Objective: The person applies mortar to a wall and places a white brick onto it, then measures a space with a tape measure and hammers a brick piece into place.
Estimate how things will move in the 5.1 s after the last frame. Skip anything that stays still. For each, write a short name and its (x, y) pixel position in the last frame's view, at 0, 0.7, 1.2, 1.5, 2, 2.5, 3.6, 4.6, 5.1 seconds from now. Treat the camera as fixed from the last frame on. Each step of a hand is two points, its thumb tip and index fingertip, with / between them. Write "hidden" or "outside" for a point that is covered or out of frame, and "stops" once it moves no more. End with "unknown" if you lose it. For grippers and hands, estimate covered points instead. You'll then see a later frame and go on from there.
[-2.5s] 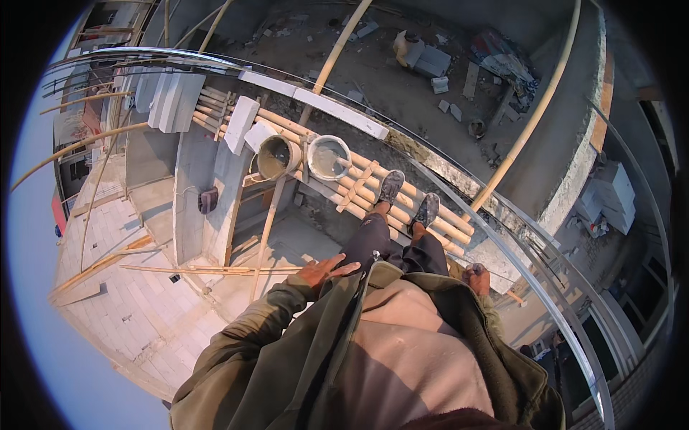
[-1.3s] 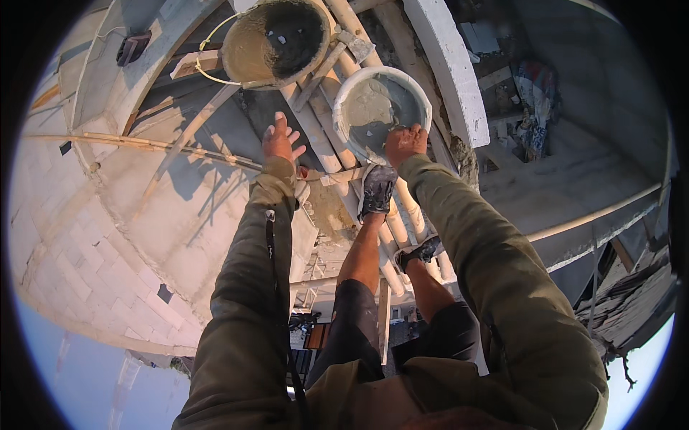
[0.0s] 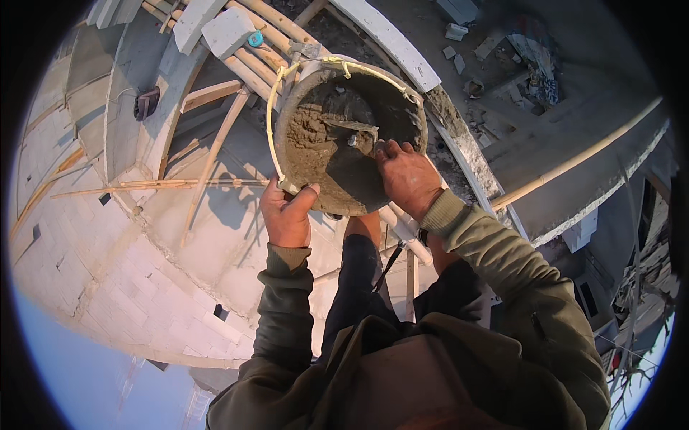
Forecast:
dark mortar bucket with yellow handle: (350, 140) (441, 175) (429, 178) (417, 177) (420, 171) (418, 160) (419, 166) (429, 154) (433, 156)
metal masonry trowel: (355, 129) (446, 191) (469, 167) (486, 147) (478, 156) (436, 157) (489, 162) (446, 142) (441, 157)
left hand: (314, 188)/(303, 158) (413, 200)/(410, 178) (403, 203)/(400, 187) (397, 203)/(389, 191) (400, 198)/(393, 186) (396, 187)/(391, 171) (395, 190)/(389, 178) (410, 184)/(405, 166) (405, 190)/(403, 171)
right hand: (387, 167)/(387, 159) (436, 214)/(443, 209) (467, 210)/(468, 208) (491, 181)/(496, 178) (479, 199)/(483, 190) (436, 191)/(435, 183) (499, 202)/(501, 197) (438, 185)/(437, 181) (431, 191)/(433, 189)

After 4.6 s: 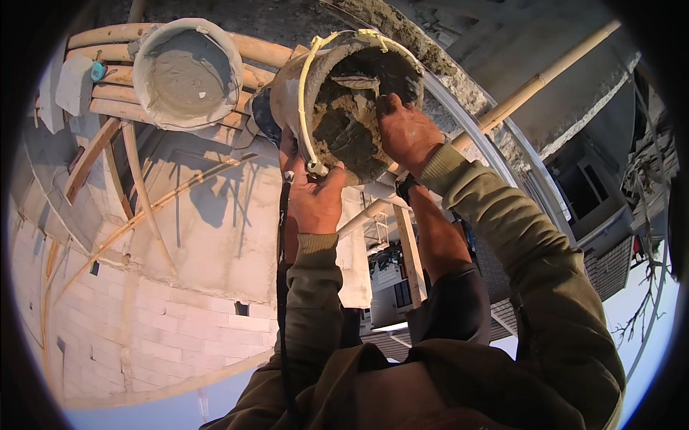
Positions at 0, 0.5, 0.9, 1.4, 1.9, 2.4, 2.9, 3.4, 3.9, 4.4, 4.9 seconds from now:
dark mortar bucket with yellow handle: (350, 105) (357, 106) (356, 112) (347, 120) (352, 125) (354, 133) (342, 120) (326, 118) (340, 104) (334, 103) (319, 101)
metal masonry trowel: (358, 86) (357, 120) (363, 138) (428, 36) outside (321, 28) (327, 20) (286, 5) outside outside outside
left hand: (339, 165)/(321, 137) (334, 179)/(319, 149) (338, 167)/(323, 150) (333, 172)/(317, 163) (348, 195)/(341, 179) (364, 186)/(359, 175) (354, 173)/(347, 162) (343, 168)/(336, 162) (353, 161)/(342, 155) (352, 159)/(342, 148) (329, 157)/(319, 142)
right hand: (393, 136)/(390, 128) (386, 147)/(389, 140) (401, 167)/(403, 166) (446, 67)/(449, 58) (439, 41)/(447, 30) (342, 45)/(349, 39) (352, 30)/(355, 26) (305, 24)/(311, 22) outside outside outside

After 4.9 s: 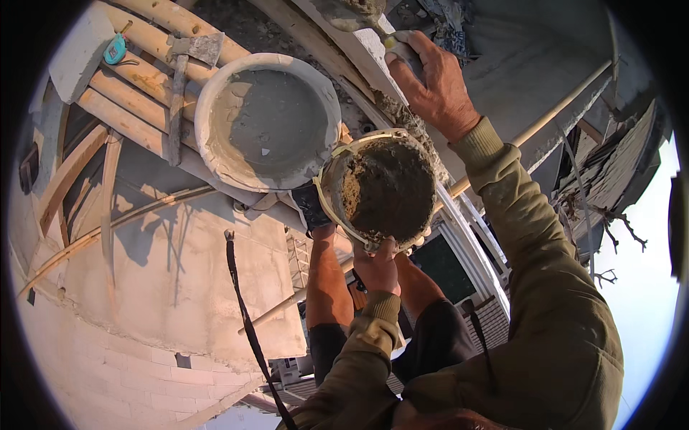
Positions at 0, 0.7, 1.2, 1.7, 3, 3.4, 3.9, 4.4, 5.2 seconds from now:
dark mortar bucket with yellow handle: (382, 190) (369, 197) (368, 199) (369, 196) (429, 208) (393, 194) (369, 195) (382, 199) (475, 370)
metal masonry trowel: (361, 15) (443, 119) (413, 123) (466, 145) (389, 215) (421, 225) (463, 181) (484, 179) (491, 325)
left hand: (389, 239)/(375, 224) (367, 251)/(359, 244) (363, 249)/(356, 243) (364, 247)/(355, 237) (401, 259)/(394, 228) (371, 245)/(358, 229) (354, 246)/(344, 233) (367, 239)/(355, 233) (411, 415)/(395, 400)
right hand: (390, 63)/(398, 47) (442, 157)/(448, 151) (433, 155)/(434, 142) (466, 179)/(470, 171) (401, 232)/(395, 220) (441, 250)/(432, 236) (465, 208)/(466, 200) (488, 217)/(492, 205) (501, 343)/(503, 322)

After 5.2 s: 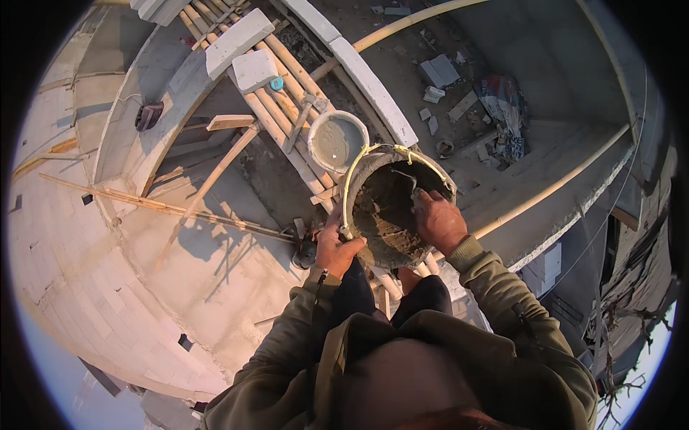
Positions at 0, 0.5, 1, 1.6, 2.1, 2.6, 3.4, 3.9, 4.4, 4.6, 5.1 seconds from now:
dark mortar bucket with yellow handle: (396, 209) (380, 185) (207, 164) (195, 74) (256, 58) (256, 73) (253, 76) (251, 71) stops
metal masonry trowel: (403, 185) (387, 184) (468, 180) (396, 53) (331, 63) (348, 61) (328, 50) (319, 38) (316, 42) (321, 48) (312, 35)
left hand: (358, 240)/(351, 204) (346, 214)/(332, 175) (191, 207)/(190, 201) (175, 101)/(176, 105) (245, 76)/(241, 79) (243, 87)/(241, 91) (239, 90)/(238, 93) (240, 82)/(238, 84) stops
right hand: (419, 213)/(419, 200) (429, 235)/(430, 214) (467, 223)/(479, 211) (398, 76)/(412, 72) (331, 70)/(342, 73) (352, 68)/(356, 68) (329, 59)/(337, 57) (321, 53)/(329, 49) (318, 51)/(325, 48) (322, 54)/(331, 53) (313, 44)/(321, 42)

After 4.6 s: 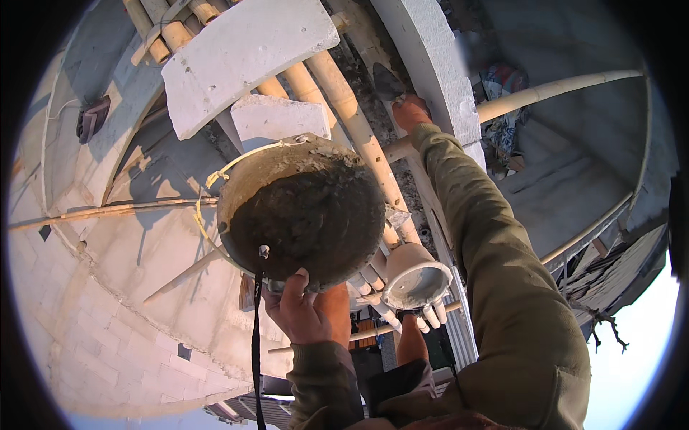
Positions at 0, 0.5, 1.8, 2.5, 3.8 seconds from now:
dark mortar bucket with yellow handle: (301, 213) (298, 213) (299, 204) (298, 203) (297, 197)
metal masonry trowel: (389, 83) (381, 56) (371, 22) (368, 27) (511, 98)
left hand: (300, 276)/(282, 263) (298, 274)/(280, 261) (303, 265)/(281, 254) (301, 261)/(277, 248) (281, 260)/(271, 242)
right hand: (393, 102)/(404, 98) (382, 80)/(392, 75) (370, 37)/(383, 29) (369, 45)/(378, 33) (501, 137)/(507, 129)

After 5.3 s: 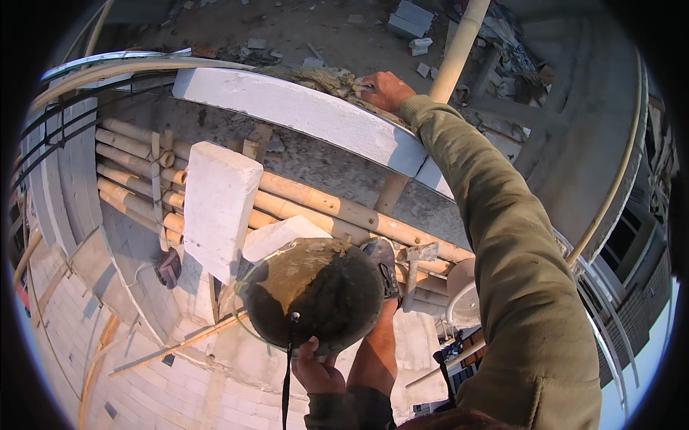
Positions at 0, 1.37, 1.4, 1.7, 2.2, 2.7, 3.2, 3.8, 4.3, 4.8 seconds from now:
dark mortar bucket with yellow handle: (312, 296) (318, 302) (318, 302) (309, 300) (309, 302) (305, 301) (334, 306) (504, 347) outside (321, 416)
metal masonry trowel: (336, 82) (346, 275) (405, 281) (545, 178) (530, 205) (495, 178) (540, 202) (494, 319) (602, 335) hidden
left hand: (313, 342)/(304, 329) (320, 346)/(315, 337) (318, 346)/(315, 338) (329, 347)/(313, 344) (320, 340)/(313, 334) (309, 342)/(307, 330) (336, 363)/(325, 351) (476, 384)/(464, 369) outside (329, 429)/(330, 420)
right hand: (359, 93)/(361, 82) (418, 301)/(412, 279) (431, 299)/(429, 276) (553, 201)/(554, 197) (540, 218)/(542, 216) (513, 190)/(512, 184) (544, 246)/(541, 226) (534, 334)/(534, 320) (590, 366)/(605, 346) (623, 291)/(631, 272)

